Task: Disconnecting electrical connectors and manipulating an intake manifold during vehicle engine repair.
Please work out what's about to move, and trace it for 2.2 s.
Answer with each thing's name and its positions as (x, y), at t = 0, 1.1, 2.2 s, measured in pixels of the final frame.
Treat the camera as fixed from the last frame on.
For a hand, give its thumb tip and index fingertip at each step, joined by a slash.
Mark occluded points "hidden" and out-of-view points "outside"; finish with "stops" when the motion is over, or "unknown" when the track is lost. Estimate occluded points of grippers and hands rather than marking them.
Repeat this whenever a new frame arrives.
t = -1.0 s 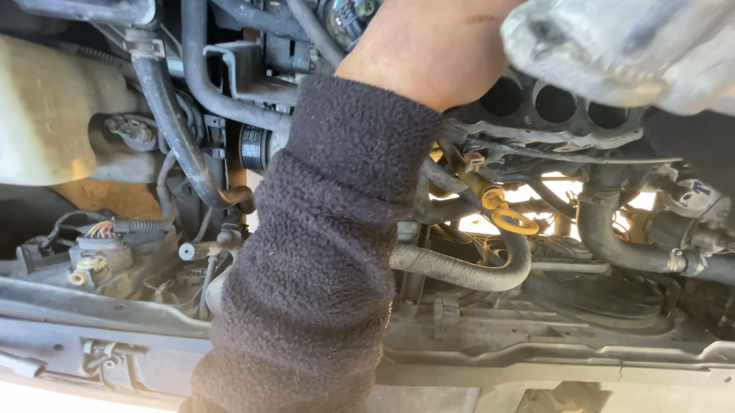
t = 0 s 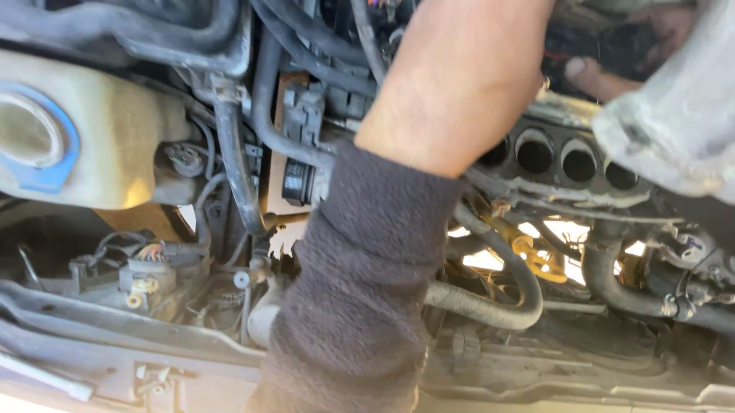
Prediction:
left hand: (526, 32)/(544, 12) outside (465, 2)/outside
right hand: (633, 41)/(646, 5) (586, 136)/(608, 121) (571, 117)/(582, 91)

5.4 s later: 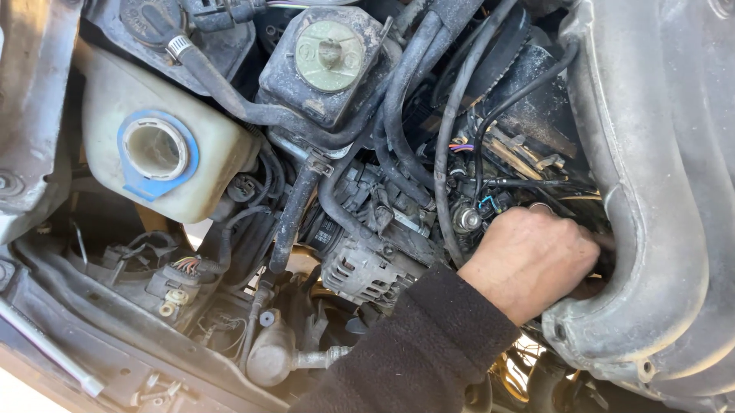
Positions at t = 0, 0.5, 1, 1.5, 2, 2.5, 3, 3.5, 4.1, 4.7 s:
left hand: (583, 274)/(563, 265) (573, 257)/(571, 225) (554, 237)/(561, 222) (542, 227)/(545, 216) (546, 227)/(544, 220) (545, 225)/(546, 218) (544, 225)/(545, 217) (545, 222)/(542, 214) (548, 220)/(545, 212) (549, 220)/(548, 210)

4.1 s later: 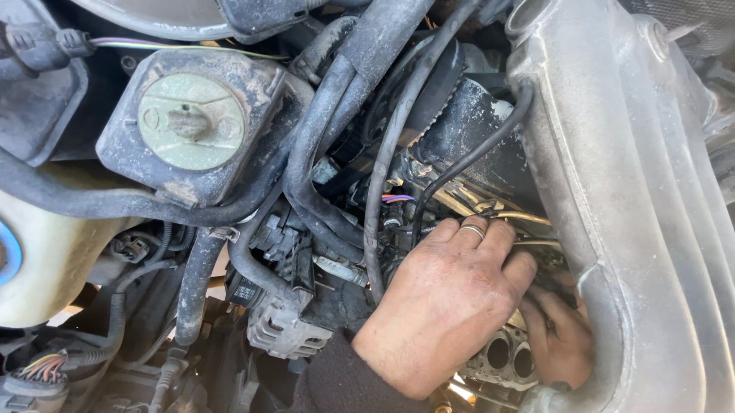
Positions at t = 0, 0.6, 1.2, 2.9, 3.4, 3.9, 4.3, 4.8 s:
gray aluminum intake manifold: (637, 212) (637, 212) (637, 212) (520, 297) (665, 406) outside outside outside
left hand: (507, 291)/(504, 279) (508, 289)/(507, 275) (507, 287)/(520, 271) outside/(574, 376) outside (509, 214)/(507, 191) (671, 375)/(671, 341) (587, 381)/(605, 354)

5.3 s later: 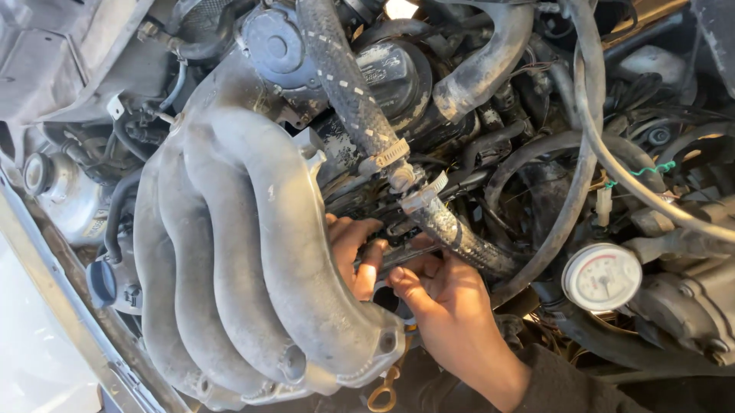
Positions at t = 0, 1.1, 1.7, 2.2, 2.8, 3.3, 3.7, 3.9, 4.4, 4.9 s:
black electrical connector: hidden hidden (408, 214) (406, 226) (401, 234) (406, 248) (417, 235) (418, 230) hidden hidden
left hand: (375, 247)/(371, 228) (388, 228)/(385, 204) (394, 229)/(391, 220) (388, 253)/(393, 213) (402, 262)/(400, 221) (392, 257)/(386, 241) (379, 250)/(380, 234) (370, 243)/(376, 226) (380, 255)/(373, 221) (373, 257)/(374, 225)
right hand: (400, 279)/(407, 245) (427, 257)/(418, 229) (433, 253)/(427, 229) (408, 257)/(420, 232) (414, 255)/(412, 229) (419, 263)/(414, 247) (428, 252)/(425, 241) (431, 249)/(424, 254) (417, 260)/(425, 253) (418, 272)/(412, 248)

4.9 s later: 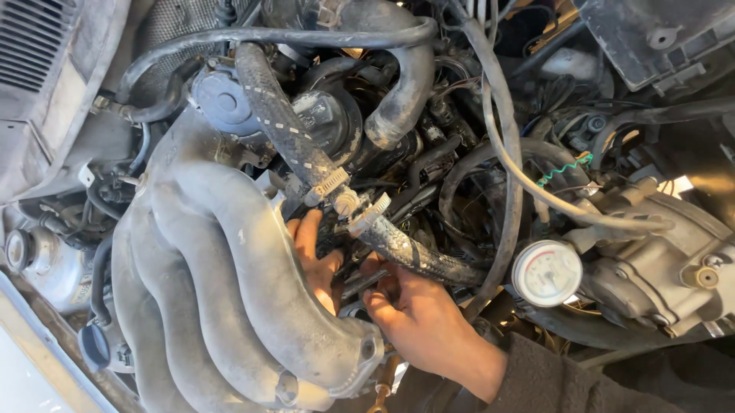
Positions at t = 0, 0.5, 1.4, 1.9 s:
left hand: (332, 292)/(329, 259) (325, 303)/(323, 278) (329, 279)/(328, 255) (332, 252)/(328, 244)
right hand: (370, 301)/(363, 277) (354, 306)/(359, 279) (350, 278)/(350, 268) (363, 264)/(360, 261)

